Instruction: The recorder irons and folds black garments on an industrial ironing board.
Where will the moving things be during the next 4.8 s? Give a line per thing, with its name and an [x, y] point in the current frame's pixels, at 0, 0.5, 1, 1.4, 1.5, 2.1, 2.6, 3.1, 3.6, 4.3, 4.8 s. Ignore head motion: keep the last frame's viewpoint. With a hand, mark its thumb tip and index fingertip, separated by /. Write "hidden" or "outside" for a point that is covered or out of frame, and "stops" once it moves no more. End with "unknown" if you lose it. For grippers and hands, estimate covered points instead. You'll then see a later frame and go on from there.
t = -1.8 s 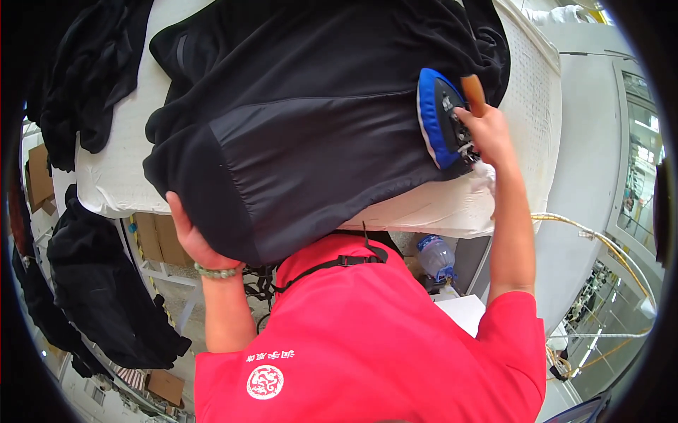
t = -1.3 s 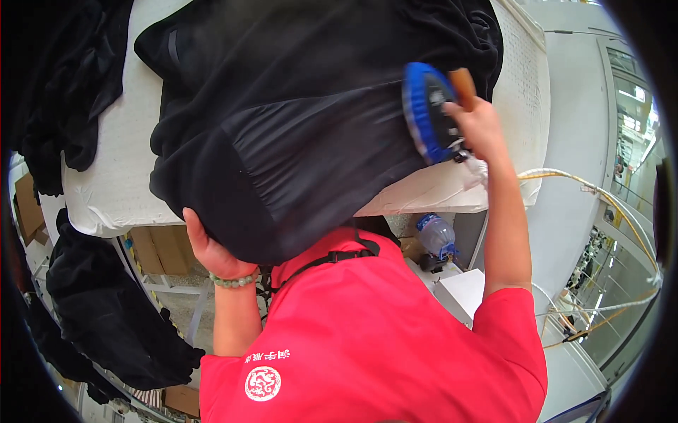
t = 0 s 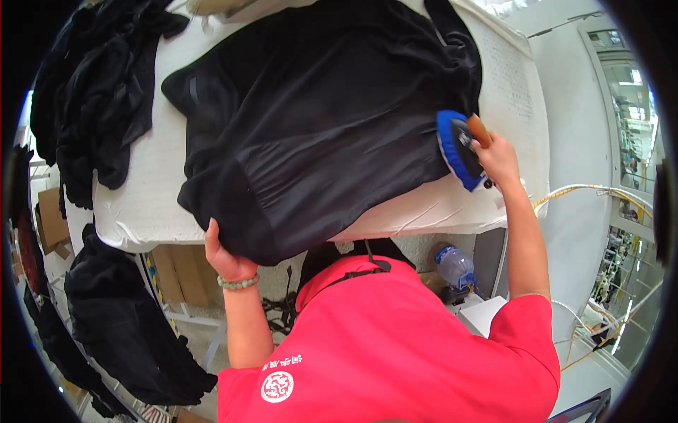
blue steam iron with wooden handle: [463, 148] [502, 151] [515, 162] stops
black fleece jacket with satin yoke: [323, 122] [335, 94] [354, 85] [350, 86] [355, 87] [432, 159] [388, 12] [354, 76] [371, 62] [387, 100] [344, 44]
left hand: [203, 223]/[219, 196] [270, 244]/[268, 232] [229, 195]/[226, 185] [273, 186]/[269, 176] [258, 176]/[257, 174] [164, 234]/[187, 201] [143, 167]/[162, 134] [222, 199]/[236, 181] [187, 159]/[196, 147] [182, 211]/[187, 196] [208, 162]/[216, 152]
right hand: [475, 142]/[481, 139] [494, 145]/[501, 138] [436, 133]/[432, 150] [447, 129]/[445, 146] [448, 119]/[448, 138] [550, 101]/[530, 102] [510, 43]/[492, 41] [453, 114]/[441, 120] [483, 100]/[467, 104] [506, 109]/[489, 105] [474, 85]/[464, 82]

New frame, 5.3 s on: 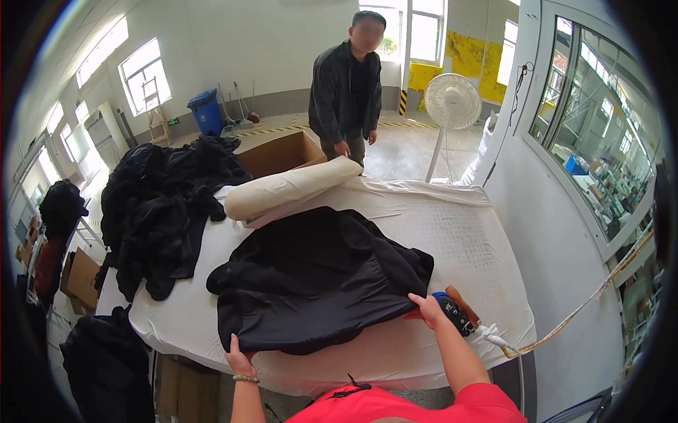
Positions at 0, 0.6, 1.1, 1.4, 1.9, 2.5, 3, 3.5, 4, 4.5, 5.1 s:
blue steam iron with wooden handle: [457, 312] [457, 312] [457, 312] [457, 312] [457, 312] [461, 318] [346, 310] [304, 305] [392, 301] [322, 358] [463, 319]
black fleece jacket with satin yoke: [320, 277] [319, 281] [320, 285] [322, 294] [317, 299] [312, 301] [305, 308] [295, 314] [302, 310] [307, 316] [317, 313]
left hand: [230, 335]/[236, 332] [229, 348]/[232, 343] [216, 347]/[224, 340] [222, 359]/[231, 352] [230, 366]/[240, 364] [226, 320]/[240, 319] [226, 324]/[244, 314] [229, 324]/[251, 316] [220, 323]/[242, 317] [223, 325]/[242, 319] [239, 363]/[250, 363]
right hand: [411, 294]/[407, 298] [412, 302]/[406, 307] [417, 299]/[410, 301] [420, 311]/[414, 314] [420, 320]/[415, 327] [467, 310]/[476, 306] [351, 305]/[358, 293] [307, 305]/[312, 291] [386, 292]/[397, 289] [333, 353]/[325, 333] [459, 304]/[469, 293]

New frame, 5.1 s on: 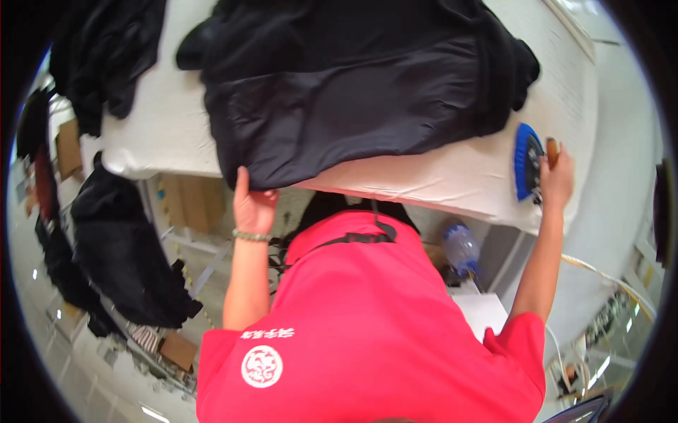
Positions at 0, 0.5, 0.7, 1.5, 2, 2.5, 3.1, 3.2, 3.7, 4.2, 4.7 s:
blue steam iron with wooden handle: [533, 164] [551, 164] [551, 164] [551, 164] [551, 164] [551, 164] [551, 164] [551, 164] [551, 164] [551, 164] hidden
black fleece jacket with satin yoke: [355, 74] [367, 90] [377, 107] [134, 318] [155, 331] [101, 354] [114, 253] [109, 247] [114, 241] [106, 263] [117, 261]
left hand: [238, 171]/[254, 165] [229, 202]/[235, 192] [247, 213]/[250, 201] [156, 396]/[140, 386] [195, 406]/[183, 397] outside/[144, 422] [91, 293]/[95, 297] [87, 271]/[87, 274] [82, 237]/[83, 236] [71, 275]/[74, 267] [150, 310]/[156, 302]
right hand: [545, 152]/[559, 149] [536, 160]/[531, 173] [543, 188]/[538, 211] unknown

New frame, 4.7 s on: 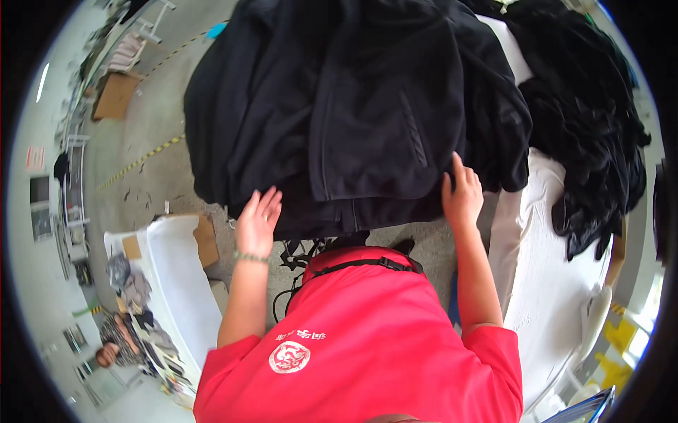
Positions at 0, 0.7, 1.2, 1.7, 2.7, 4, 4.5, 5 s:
black fleece jacket with satin yoke: [350, 106] [313, 124] [292, 119] [289, 102] [308, 85] [472, 81] stops
crumpled black fleece jacket: hidden hidden hidden hidden hidden [596, 182] [618, 205] [613, 248]
left hand: [254, 192]/[265, 190] [208, 207]/[206, 209] [221, 199]/[232, 190] [260, 237]/[259, 221] [250, 230]/[258, 206] [601, 154]/[609, 133] unknown
right hand: [448, 176]/[456, 154] [519, 212]/[511, 201] [266, 45]/[280, 23] outside [355, 171]/[363, 163] [482, 356]/[484, 355] [475, 366]/[475, 365] [499, 366]/[500, 364]

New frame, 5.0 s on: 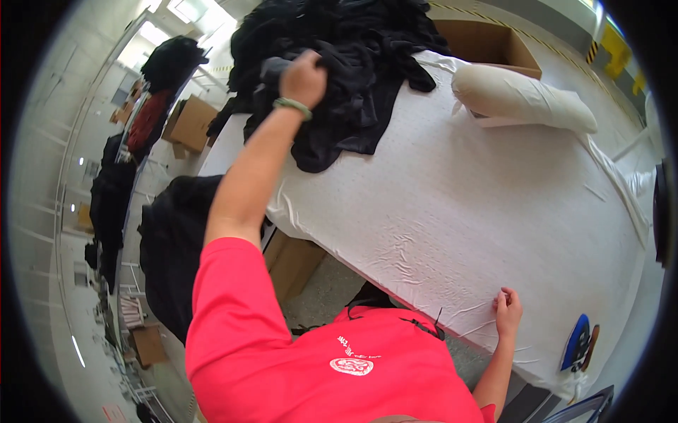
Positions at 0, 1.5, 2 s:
crumpled black fleece jacket: [323, 100] [311, 118] [303, 115]
left hand: [322, 63]/[320, 60] [310, 177]/[304, 160] [313, 168]/[306, 149]
right hand: [501, 294]/[502, 290] [398, 59]/[415, 50] unknown

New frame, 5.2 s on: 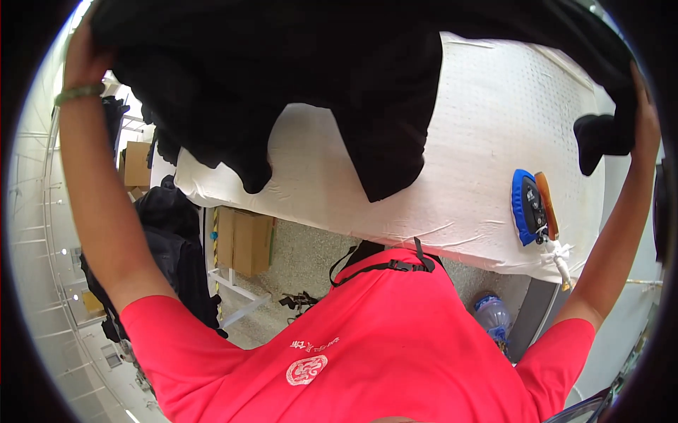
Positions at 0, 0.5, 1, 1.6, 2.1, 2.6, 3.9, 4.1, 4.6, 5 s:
black fleece jacket with white label: [328, 69] [296, 129] [257, 158] [255, 142] [330, 65] [441, 100] [404, 86] [411, 76] [411, 72] [410, 83]
cream padded sleeve pressing arm: [270, 22] [270, 22] outside [352, 9] outside outside hidden hidden hidden hidden

